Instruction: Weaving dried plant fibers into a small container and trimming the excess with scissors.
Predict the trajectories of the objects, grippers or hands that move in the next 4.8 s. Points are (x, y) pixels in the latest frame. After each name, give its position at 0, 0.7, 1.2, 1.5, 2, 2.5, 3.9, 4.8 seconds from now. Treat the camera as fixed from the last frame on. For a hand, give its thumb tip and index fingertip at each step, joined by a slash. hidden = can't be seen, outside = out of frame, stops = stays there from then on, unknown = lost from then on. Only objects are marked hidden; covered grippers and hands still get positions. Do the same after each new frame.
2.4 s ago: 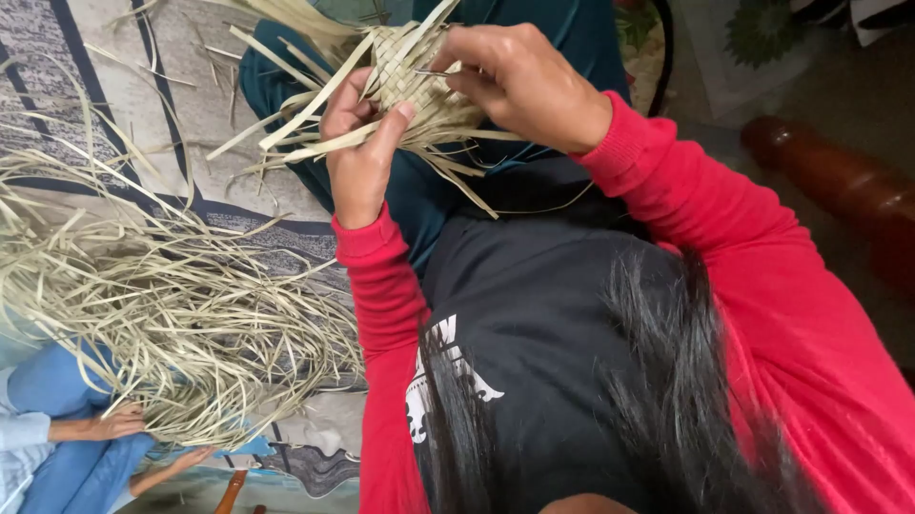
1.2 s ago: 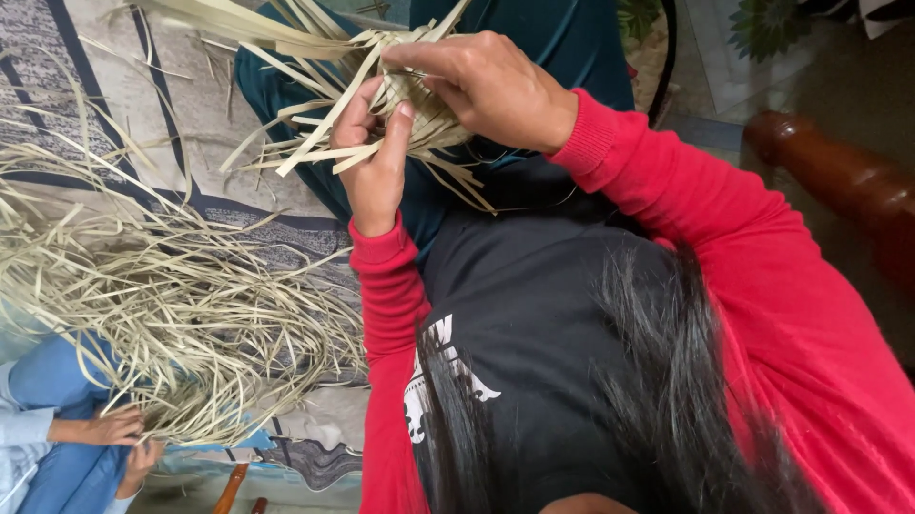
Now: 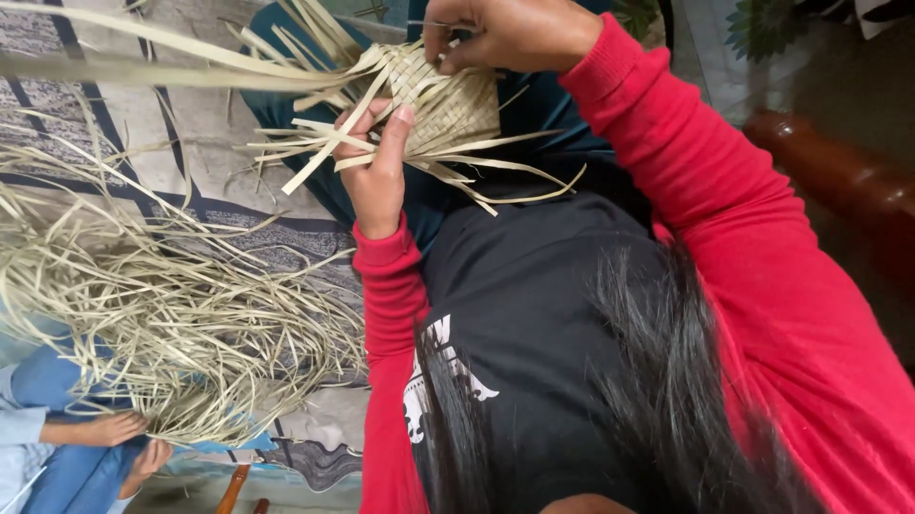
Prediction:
thin metal weaving tool with white handle: (455, 29) hidden hidden hidden hidden hidden (530, 33) (522, 78)
left hand: (404, 116)/(398, 110) (394, 114)/(396, 110) (375, 95)/(386, 100) (387, 102)/(394, 100) (384, 104)/(383, 85) (406, 144)/(378, 74) (381, 114)/(368, 64) (408, 177)/(389, 141)
right hand: (447, 68)/(437, 53) (439, 40)/(435, 36) (438, 42)/(436, 42) (434, 47)/(421, 39) (437, 11)/(437, 18) (489, 44)/(440, 24) (428, 104)/(401, 86) (445, 139)/(423, 141)

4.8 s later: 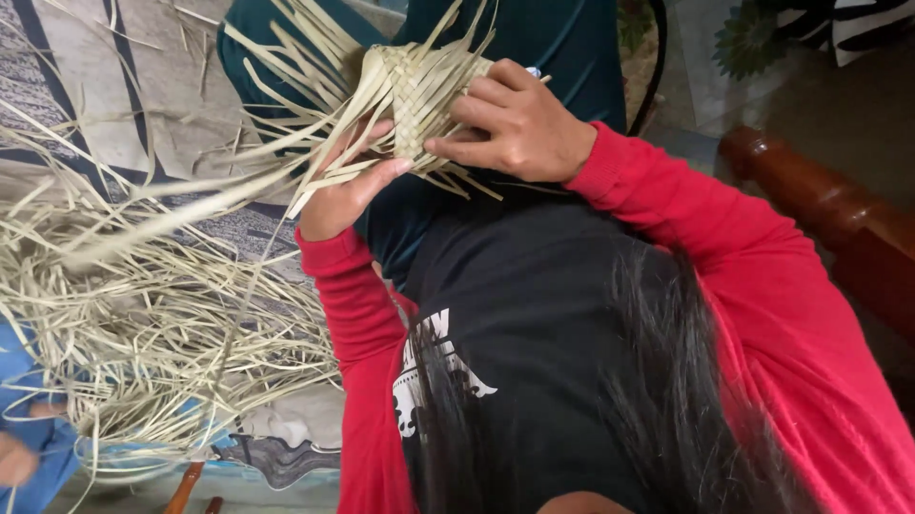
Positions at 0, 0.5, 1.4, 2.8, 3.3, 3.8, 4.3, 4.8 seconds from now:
thin metal weaving tool with white handle: (532, 73) (525, 49) (518, 27) hidden hidden hidden hidden hidden
left hand: (405, 168)/(388, 129) (397, 147)/(374, 93) (392, 152)/(394, 140) (393, 116)/(386, 116) (393, 121)/(389, 122) (400, 117)/(396, 122) (382, 119)/(383, 117) (388, 130)/(384, 131)
right hand: (449, 130)/(428, 131) (449, 117)/(420, 110) (449, 101)/(421, 105) (441, 75)/(424, 78) (451, 77)/(418, 89) (461, 73)/(417, 94) (444, 87)/(419, 96) (439, 88)/(413, 92)

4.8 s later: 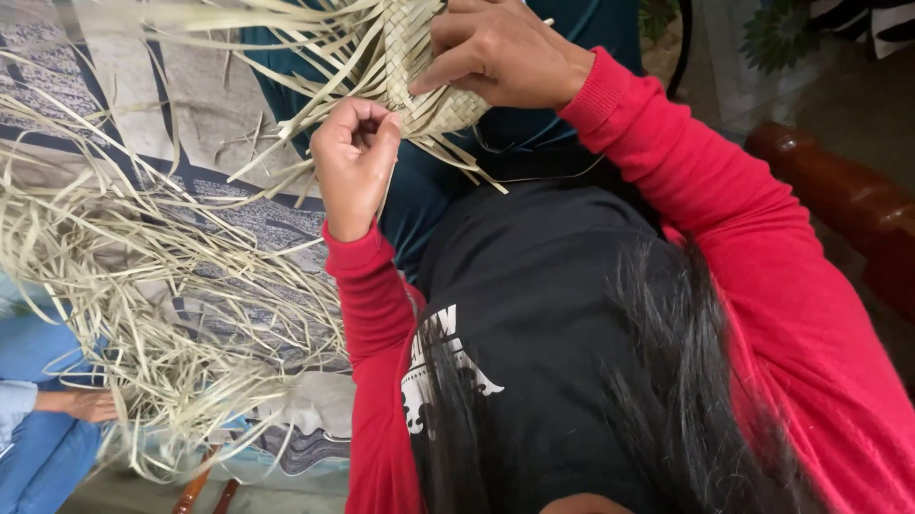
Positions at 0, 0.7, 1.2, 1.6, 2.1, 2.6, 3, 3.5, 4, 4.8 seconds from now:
thin metal weaving tool with white handle: hidden hidden hidden hidden hidden (468, 75) (438, 73) (458, 44) (492, 35) (554, 19)
left hand: (396, 122)/(391, 123) (398, 111)/(396, 112) (395, 122)/(389, 114) (392, 113)/(380, 107) (382, 118)/(376, 116) (394, 98)/(384, 97) (403, 107)/(391, 107) (404, 123)/(382, 93) (388, 108)/(382, 98) (396, 111)/(390, 90)
right hand: (447, 81)/(422, 84) (448, 80)/(421, 84) (450, 82)/(427, 81) (468, 84)/(425, 78) (461, 84)/(429, 79) (459, 88)/(438, 75) (429, 92)/(434, 75) (464, 51)/(467, 38) (439, 71)/(434, 45) (415, 74)/(454, 57)

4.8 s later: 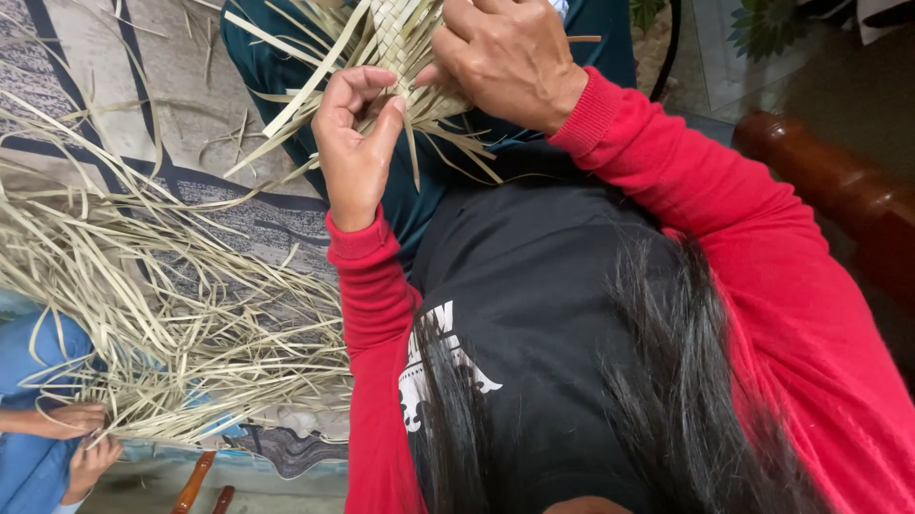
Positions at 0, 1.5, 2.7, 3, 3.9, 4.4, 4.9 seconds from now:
thin metal weaving tool with white handle: (558, 7) hidden outside outside (530, 2) outside (502, 40)
left hand: (398, 105)/(392, 83) (415, 141)/(421, 127) (399, 125)/(396, 138) (399, 118)/(398, 128) (407, 112)/(396, 128) (402, 119)/(392, 118) (403, 106)/(400, 110)
right hand: (416, 66)/(457, 48) (419, 72)/(451, 59) (411, 78)/(446, 57) (412, 77)/(448, 57) (419, 81)/(452, 61) (429, 78)/(459, 60) (448, 85)/(483, 54)

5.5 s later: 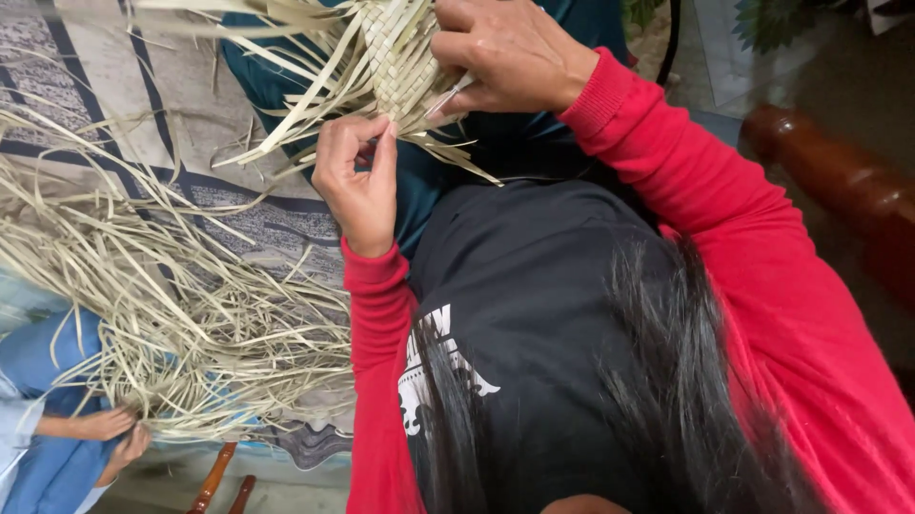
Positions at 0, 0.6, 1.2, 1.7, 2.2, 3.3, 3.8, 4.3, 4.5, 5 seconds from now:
thin metal weaving tool with white handle: (452, 91) (423, 115) (435, 93) (516, 16) (463, 81) hidden (567, 6) (542, 32) (546, 28) (535, 46)
left hand: (394, 128)/(388, 124) (394, 130)/(375, 116) (390, 131)/(380, 115) (393, 141)/(377, 127) (414, 130)/(398, 134) (375, 131)/(332, 93) (351, 136)/(305, 95) (373, 138)/(325, 95) (381, 180)/(375, 174) (408, 210)/(386, 188)
right hand: (443, 112)/(467, 67) (418, 106)/(424, 87) (450, 87)/(437, 75) outside/(522, 0) (460, 94)/(449, 70) outside (524, 24)/(523, 11) (525, 42)/(509, 21) (514, 42)/(515, 38) (507, 48)/(515, 45)

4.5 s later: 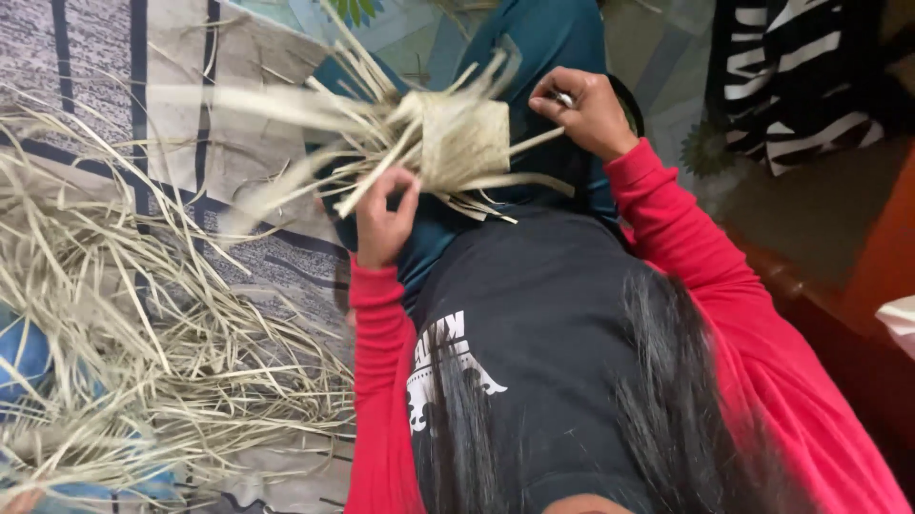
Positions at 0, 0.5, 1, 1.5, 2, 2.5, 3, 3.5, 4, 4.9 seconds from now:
thin metal weaving tool with white handle: (563, 99) (554, 109) (510, 71) (546, 93) (535, 56) (508, 114) hidden hidden hidden (579, 26)
left hand: (414, 188)/(412, 181) (427, 223)/(413, 199) (439, 218)/(393, 183) (385, 91)/(374, 71) (413, 114)/(397, 109) (464, 156)/(455, 119) (484, 192)/(477, 182) (418, 156)/(325, 112) (478, 156)/(456, 115) (406, 85)/(376, 34)
right hand: (538, 104)/(539, 101) (532, 107)/(540, 105) (489, 128)/(470, 87) (529, 100)/(503, 111) (534, 78)/(524, 46) (495, 145)/(470, 78) (494, 134)/(495, 100) (513, 133)/(498, 96) (535, 148)/(510, 109) (533, 38)/outside

